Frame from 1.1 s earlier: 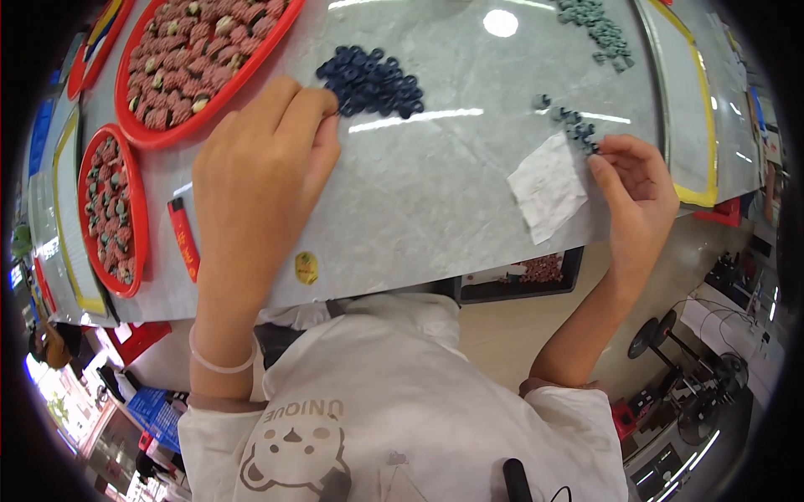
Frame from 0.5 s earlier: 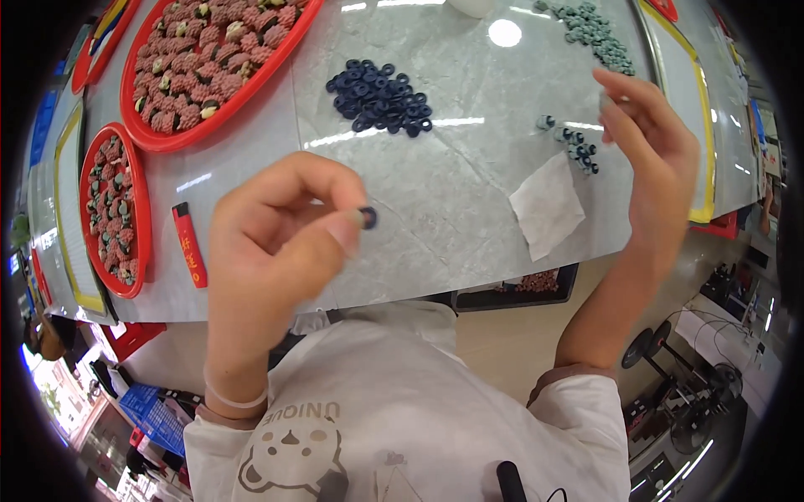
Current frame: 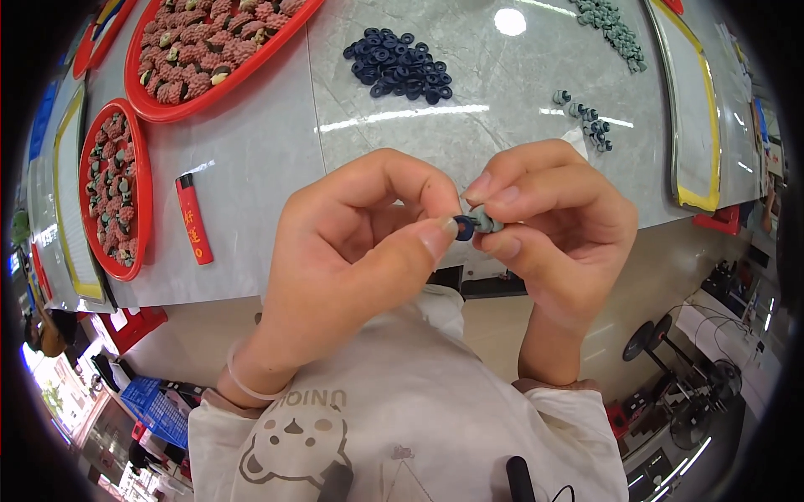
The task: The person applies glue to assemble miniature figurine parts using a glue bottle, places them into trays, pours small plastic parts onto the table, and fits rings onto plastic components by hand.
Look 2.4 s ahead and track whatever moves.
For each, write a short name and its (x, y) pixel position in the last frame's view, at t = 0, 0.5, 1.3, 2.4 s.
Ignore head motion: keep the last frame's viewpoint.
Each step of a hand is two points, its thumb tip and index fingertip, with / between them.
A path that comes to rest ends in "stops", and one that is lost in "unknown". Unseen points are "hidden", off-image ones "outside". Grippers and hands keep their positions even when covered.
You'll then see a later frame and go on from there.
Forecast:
navy plastic ring: (464, 227) (464, 227) (493, 268) (605, 149)
small gray-green plastic part: (485, 221) (476, 220) (504, 254) (599, 147)
left hand: (456, 213)/(438, 210) (435, 245)/(426, 212) (470, 284)/(438, 231) (398, 103)/(402, 92)
right hand: (488, 245)/(505, 211) (485, 225)/(493, 224) (497, 285)/(523, 251) (626, 160)/(633, 136)

